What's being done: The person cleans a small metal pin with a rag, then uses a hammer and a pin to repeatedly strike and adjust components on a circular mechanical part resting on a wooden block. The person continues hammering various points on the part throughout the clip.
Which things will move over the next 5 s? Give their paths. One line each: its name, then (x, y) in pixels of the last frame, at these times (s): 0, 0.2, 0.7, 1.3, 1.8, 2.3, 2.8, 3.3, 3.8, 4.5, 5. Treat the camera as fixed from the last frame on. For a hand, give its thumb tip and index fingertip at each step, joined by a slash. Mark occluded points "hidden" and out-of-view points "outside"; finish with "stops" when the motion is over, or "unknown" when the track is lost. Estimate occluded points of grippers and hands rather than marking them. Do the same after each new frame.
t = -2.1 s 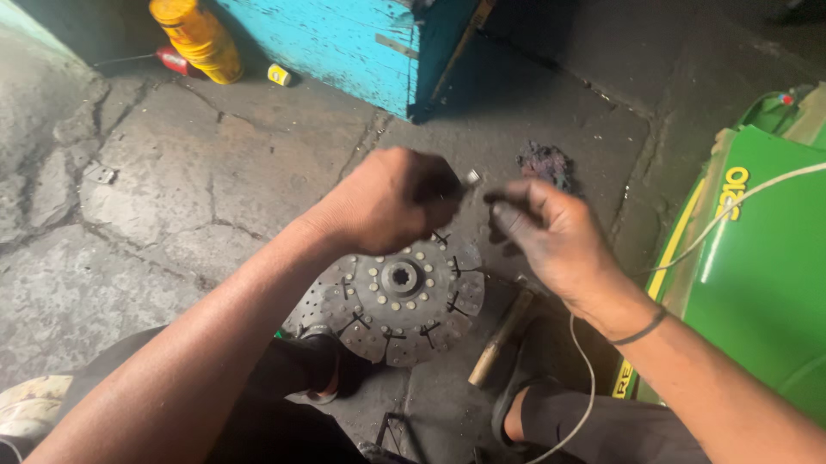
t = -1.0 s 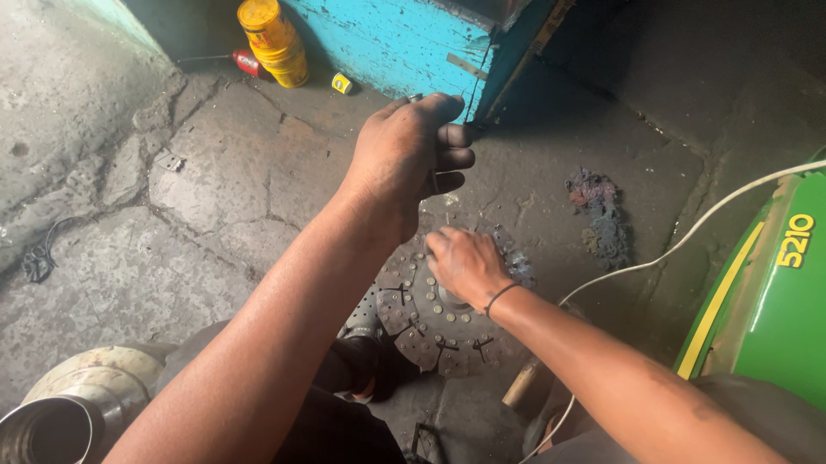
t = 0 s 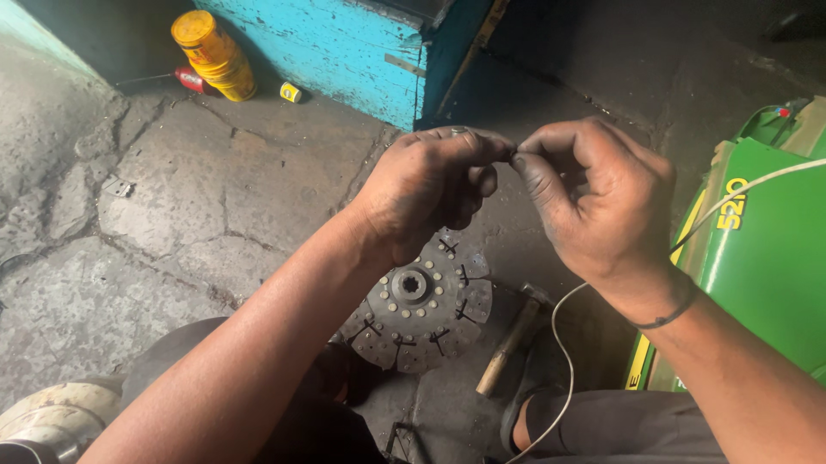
cylindrical metal punch: (458, 133) (459, 140) (465, 144) (464, 158) (443, 141) (455, 149) (468, 157) (471, 159) (474, 164) (472, 161) (471, 158)
small metal rivet: (514, 151) (515, 156) (519, 156) (516, 175) (520, 173) (523, 171) (527, 169) (521, 175) (525, 178) (529, 172) (522, 172)
left hand: (487, 142)/(502, 154) (502, 150)/(502, 167) (501, 152)/(503, 172) (501, 171)/(497, 192) (473, 149)/(471, 166) (459, 129)/(450, 164) (501, 169)/(504, 180) (504, 164)/(494, 187) (507, 171)/(493, 197) (511, 179)/(515, 170) (504, 169)/(505, 170)
right hand: (523, 152)/(535, 151) (523, 155)/(539, 151) (533, 173)/(527, 147) (531, 182)/(529, 164) (573, 146)/(559, 151) (564, 165)/(566, 156) (547, 176)/(547, 155) (538, 181)/(533, 156) (545, 186)/(537, 163) (548, 175)/(535, 184) (545, 180)/(531, 175)

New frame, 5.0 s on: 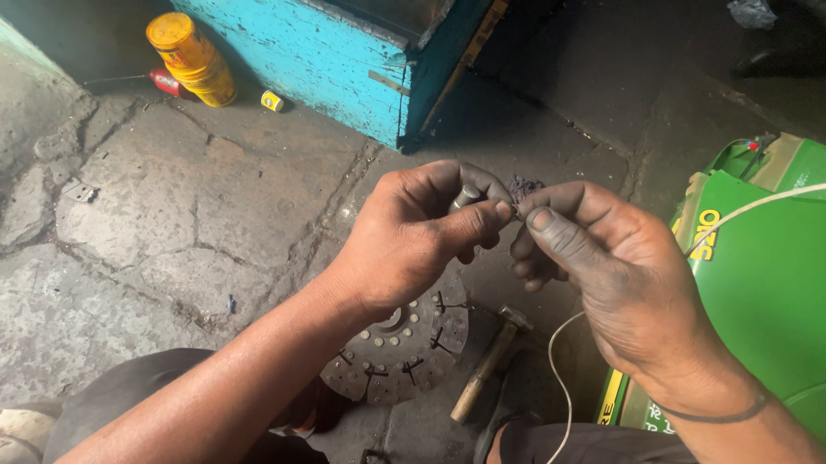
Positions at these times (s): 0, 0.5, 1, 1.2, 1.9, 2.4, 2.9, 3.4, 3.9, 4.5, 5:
cylindrical metal punch: (466, 197) (473, 198) (483, 194) (481, 196) (469, 184) (468, 189) (466, 191) (466, 201) (462, 204) hidden hidden
left hand: (501, 211)/(502, 211) (510, 212)/(504, 217) (517, 207)/(520, 220) (513, 209)/(517, 218) (508, 192)/(497, 213) (512, 191)/(497, 215) (503, 196)/(496, 216) (509, 211)/(496, 229) (504, 215)/(497, 234) (479, 358)/(487, 328) (474, 344)/(489, 324)
right hand: (542, 223)/(527, 216) (535, 225)/(521, 221) (534, 233)/(529, 221) (529, 231)/(529, 220) (540, 220)/(539, 200) (539, 219)/(538, 194) (533, 219)/(533, 201) (530, 219)/(533, 206) (531, 215)/(531, 208) (255, 55)/outside (436, 148)/(455, 105)

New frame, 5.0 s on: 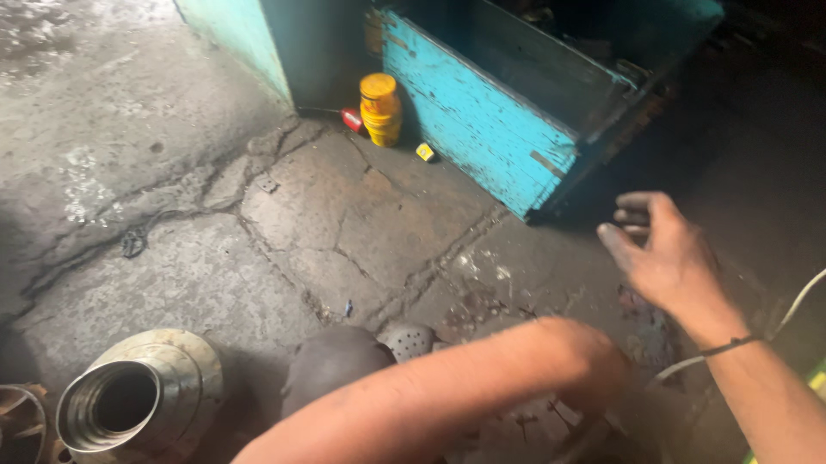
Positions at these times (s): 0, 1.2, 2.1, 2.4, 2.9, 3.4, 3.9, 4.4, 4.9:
round metal clutch disc: (536, 410) (536, 410) (559, 358) (543, 359) (542, 363) (496, 370) (483, 364) (472, 362) (462, 359)
wooden-handled hammer: hidden (573, 410) (682, 440) (636, 446) (619, 443) (583, 452) (577, 449) (572, 455) (603, 460)
left hand: (591, 411)/(606, 399) (556, 294)/(545, 295) (526, 272)/(510, 276) (502, 279)/(470, 271) (476, 293)/(456, 299) (454, 303)/(427, 311) (438, 298)/(419, 297) (431, 297)/(414, 294) (430, 297)/(416, 294)
right hand: (605, 225)/(632, 196) (579, 430)/(561, 413) (635, 403)/(630, 396) (598, 401)/(591, 397) (577, 390)/(574, 390) (537, 417)/(539, 423) (548, 404)/(539, 419) (540, 407)/(529, 414) (575, 425)/(584, 431)

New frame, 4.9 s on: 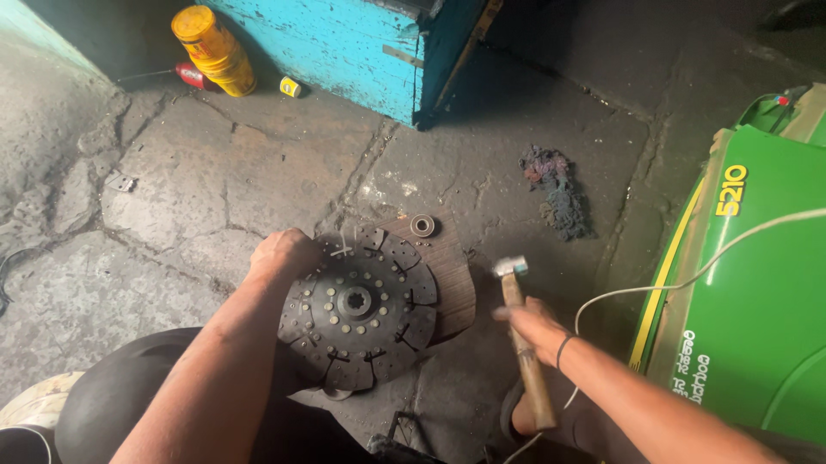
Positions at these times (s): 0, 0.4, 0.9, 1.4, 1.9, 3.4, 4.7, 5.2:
wooden-handled hammer: (523, 338) (506, 345) (540, 306) stops
cylindrical metal punch: hidden hidden hidden hidden hidden (312, 236) (411, 240) (409, 237)
left hand: (316, 253)/(304, 254) (329, 239)/(304, 251) (330, 240)/(301, 252) (331, 244)/(301, 252) (329, 247)/(301, 253) (316, 227)/(307, 256) (413, 238)/(416, 237) (414, 239)/(414, 236)
right hand: (499, 315)/(510, 317) (498, 322)/(508, 318) (437, 256)/(427, 240) (435, 251)/(433, 250) (481, 253)/(486, 247) (439, 270)/(432, 243) (424, 271)/(433, 250) (424, 269)/(430, 248)

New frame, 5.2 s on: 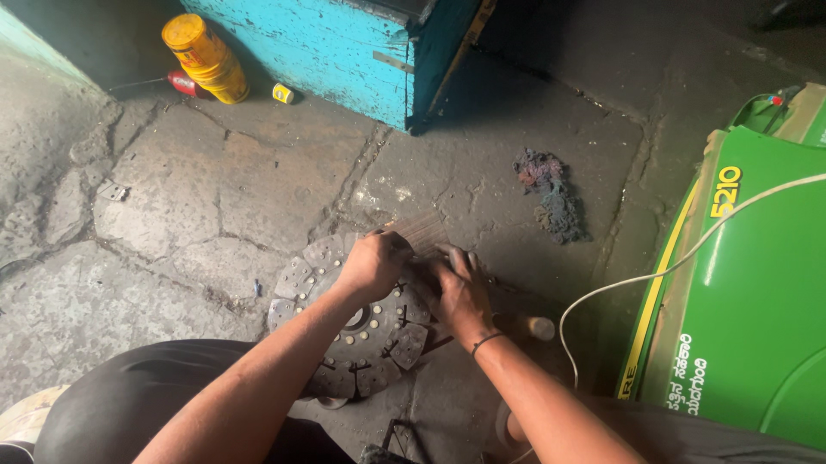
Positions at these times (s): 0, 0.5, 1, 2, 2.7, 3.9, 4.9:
wooden-handled hammer: (527, 326) (527, 326) (527, 326) (527, 326) hidden (477, 293) (479, 266)
left hand: (406, 252)/(406, 248) (412, 267)/(411, 256) (406, 253)/(404, 239) (420, 267)/(417, 258) (416, 267)/(407, 260) (418, 278)/(411, 266) (416, 274)/(410, 266)
right hand: (416, 282)/(422, 261) (415, 281)/(423, 262) (423, 288)/(419, 262) (415, 283)/(424, 263) (464, 255)/(466, 244) (461, 307)/(484, 290) (455, 295)/(472, 270)

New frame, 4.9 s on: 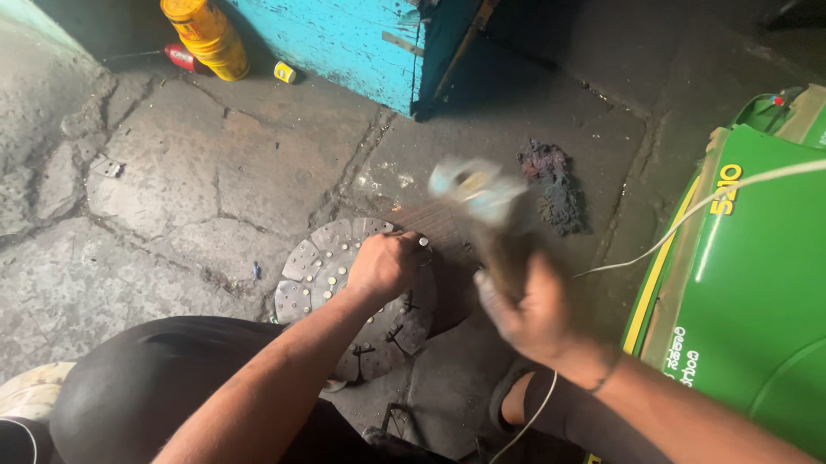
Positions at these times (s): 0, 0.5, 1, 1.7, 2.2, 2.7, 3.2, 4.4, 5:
wooden-handled hammer: (498, 247) (520, 260) (554, 240) (487, 297) (487, 283) (489, 295) (492, 295) (472, 299) (477, 307)
left hand: (425, 257)/(418, 249) (427, 255)/(420, 251) (427, 255)/(419, 251) (428, 255)/(421, 248) (430, 256)/(422, 249) (430, 258)/(420, 250) (429, 258)/(424, 251) (405, 244)/(354, 209) (414, 259)/(359, 217)
right hand: (473, 276)/(490, 252) (473, 278)/(490, 260) (487, 271)/(505, 268) (468, 304)/(488, 286) (471, 297)/(497, 287) (468, 303)/(495, 290) (467, 302)/(485, 299) (427, 251)/(433, 244) (426, 267)/(442, 267)

